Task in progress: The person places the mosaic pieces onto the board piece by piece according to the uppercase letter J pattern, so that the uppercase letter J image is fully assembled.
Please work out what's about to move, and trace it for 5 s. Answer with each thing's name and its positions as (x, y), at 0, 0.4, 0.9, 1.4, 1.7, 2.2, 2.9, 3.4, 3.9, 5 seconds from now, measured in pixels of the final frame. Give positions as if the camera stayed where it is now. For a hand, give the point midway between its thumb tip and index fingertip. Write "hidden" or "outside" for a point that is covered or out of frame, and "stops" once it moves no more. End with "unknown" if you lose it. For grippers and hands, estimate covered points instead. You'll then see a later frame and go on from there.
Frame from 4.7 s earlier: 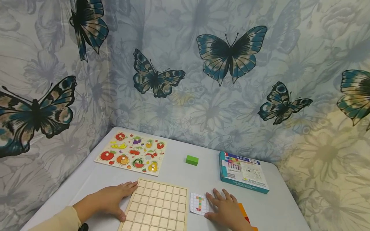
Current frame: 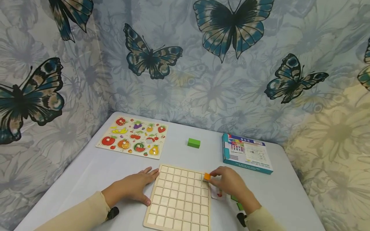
orange square tile: (207, 177) (178, 179) stops
orange square tile: (245, 195) (245, 195) (245, 195) (245, 195) (245, 195) (244, 194) (242, 185) (195, 181) (190, 181) (190, 181)
right hand: (215, 180) (186, 180) (183, 180) (198, 176) (240, 187) (249, 196) (248, 189) (204, 183) (198, 183) (243, 194)

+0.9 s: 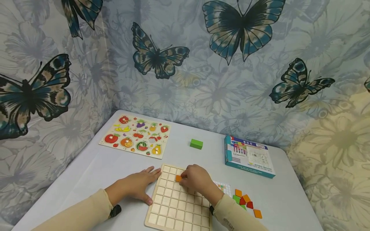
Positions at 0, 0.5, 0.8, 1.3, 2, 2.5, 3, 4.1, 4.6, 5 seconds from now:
orange square tile: (246, 198) (246, 198) (246, 198) (246, 197) (244, 188) (198, 182) (193, 182) stops
right hand: (185, 181) (200, 177) (242, 190) (252, 199) (250, 192) (206, 184) (200, 184) (245, 197) (244, 201) (242, 199)

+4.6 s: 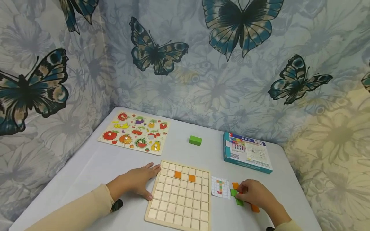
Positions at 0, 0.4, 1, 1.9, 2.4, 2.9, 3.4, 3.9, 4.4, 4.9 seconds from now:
orange square tile: (235, 185) (235, 185) (235, 185) (235, 185) (235, 185) (234, 181) (234, 181) (232, 180) (232, 182) (199, 180)
green square tile: (234, 192) (233, 191) (229, 188) (185, 177) stops
right hand: (242, 196) (240, 195) (237, 191) (193, 180) (191, 179) (241, 182) (241, 184) (239, 185) (239, 186) (207, 182)

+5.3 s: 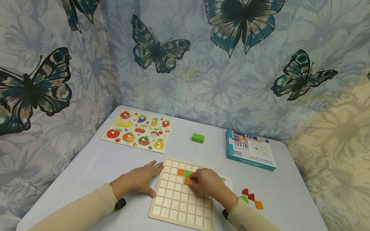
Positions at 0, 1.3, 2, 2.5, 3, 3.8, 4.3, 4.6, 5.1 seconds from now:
orange square tile: (259, 205) (259, 205) (259, 205) (259, 205) (259, 205) (259, 205) (259, 204) (258, 203) (220, 196)
green square tile: (244, 199) (244, 199) (241, 197) (220, 184) (187, 188) stops
right hand: (195, 183) (252, 201) (249, 200) (226, 190) (194, 192) (200, 188) (267, 207) (266, 208) (229, 200)

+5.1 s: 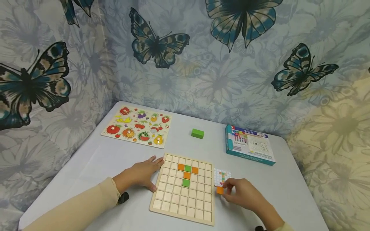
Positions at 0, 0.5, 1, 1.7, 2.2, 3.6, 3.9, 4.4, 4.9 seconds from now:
orange square tile: (220, 191) (187, 190) stops
red quarter-circle tile: (251, 191) (251, 191) (251, 191) (251, 191) hidden (244, 190) (203, 196) (185, 199) (184, 199)
right hand: (228, 195) (195, 193) stops

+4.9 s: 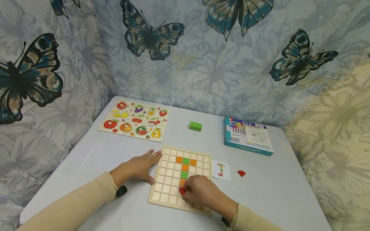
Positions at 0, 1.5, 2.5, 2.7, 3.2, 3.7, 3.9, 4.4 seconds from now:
right hand: (188, 196) (186, 193) (186, 192) (186, 191) (186, 191) (186, 190) (186, 188) (241, 170)

